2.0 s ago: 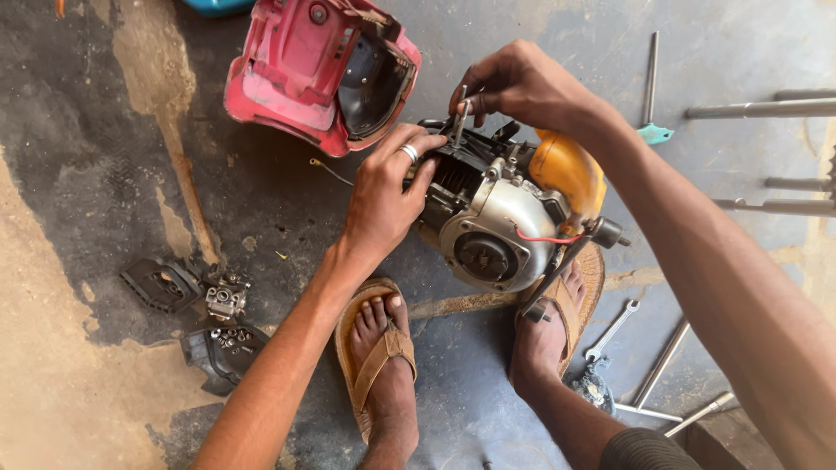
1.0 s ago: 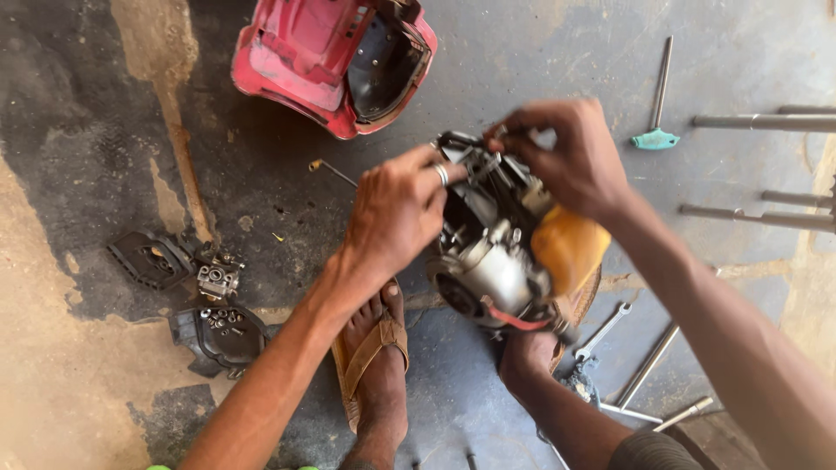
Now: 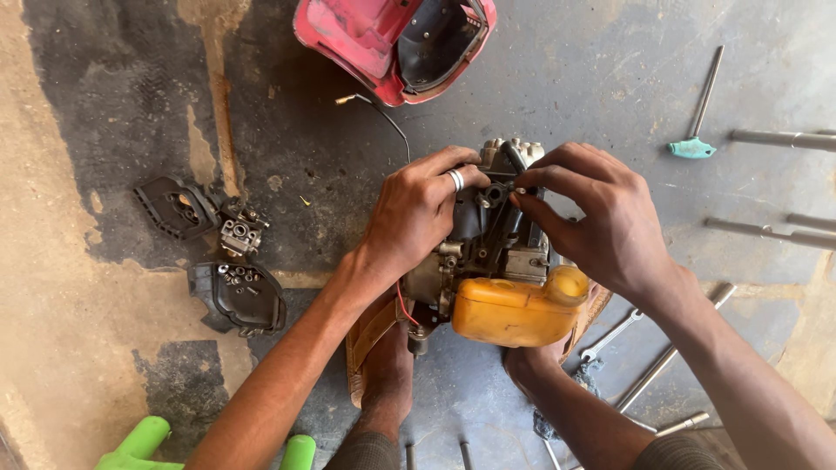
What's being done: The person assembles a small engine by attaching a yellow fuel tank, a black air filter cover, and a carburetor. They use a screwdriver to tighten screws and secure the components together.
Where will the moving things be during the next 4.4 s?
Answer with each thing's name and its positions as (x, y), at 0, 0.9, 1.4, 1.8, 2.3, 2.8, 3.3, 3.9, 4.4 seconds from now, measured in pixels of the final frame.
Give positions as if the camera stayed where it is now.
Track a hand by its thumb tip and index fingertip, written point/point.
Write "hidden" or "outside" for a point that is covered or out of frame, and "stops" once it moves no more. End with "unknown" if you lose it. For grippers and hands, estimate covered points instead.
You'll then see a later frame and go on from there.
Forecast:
small engine with yellow fuel tank: (491, 258) (478, 260) (509, 256) (510, 256) (523, 248) stops
metal carburetor: (240, 232) (240, 232) (240, 232) (240, 232) (240, 232) (245, 225) (342, 244) (530, 257) (622, 177)
left hand: (449, 186)/(482, 178) (426, 195)/(454, 176) (465, 196)/(494, 180) (459, 189)/(496, 176) (300, 212)/(306, 199) (261, 241)/(213, 210) (341, 293)/(322, 205) (567, 307)/(537, 221) (566, 147)/(563, 90)
right hand: (520, 204)/(523, 183) (497, 243)/(491, 174) (538, 239)/(551, 159) (541, 229)/(544, 165) (605, 222)/(614, 173) (623, 234)/(638, 205) (628, 241)/(637, 210) (550, 314)/(554, 242) (658, 193)/(637, 150)

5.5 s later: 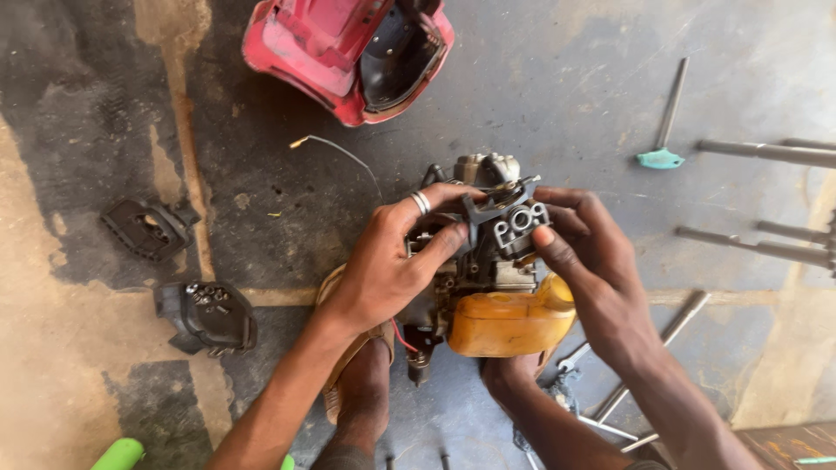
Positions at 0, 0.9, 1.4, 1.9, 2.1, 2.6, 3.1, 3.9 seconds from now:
metal carburetor: (513, 222) (467, 196) (506, 237) (517, 246) (517, 243) (521, 241) (520, 243) (509, 236)
right hand: (539, 237)/(531, 204) (492, 212)/(473, 183) (550, 224)/(515, 211) (549, 220)/(510, 223) (552, 219)/(516, 231) (553, 236)/(518, 226) (543, 238)/(526, 217) (557, 224)/(520, 215)

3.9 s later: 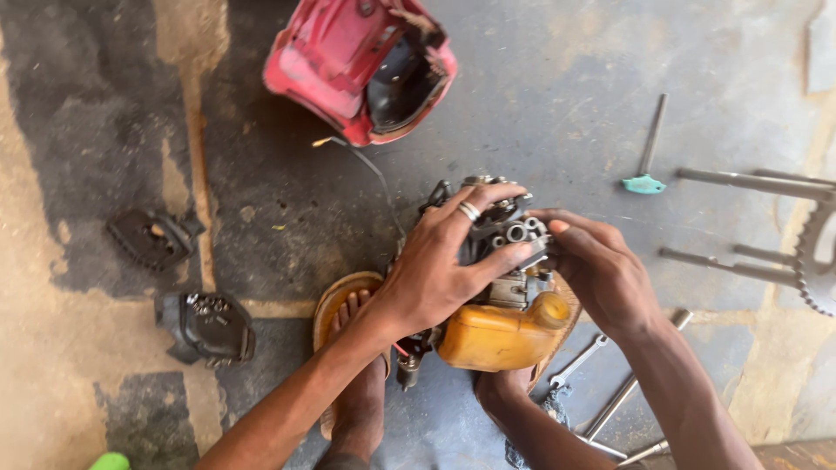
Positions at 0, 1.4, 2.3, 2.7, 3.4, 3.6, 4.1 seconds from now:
small engine with yellow fuel tank: (486, 287) (496, 297) (509, 281) (511, 290) stops
metal carburetor: (515, 235) (501, 255) (495, 279) (505, 277) (519, 270) (524, 266) (520, 273)
left hand: (528, 249)/(519, 187) (497, 272)/(490, 208) (520, 315)/(503, 231) (507, 296)/(526, 230) (521, 301)/(538, 231) (524, 310)/(544, 231) (495, 288)/(538, 225)
right hand: (561, 226)/(526, 217) (505, 253)/(496, 235) (519, 261)/(510, 255) (518, 255)/(513, 244) (533, 258)/(508, 247) (533, 255)/(506, 248) (527, 263)/(508, 244)

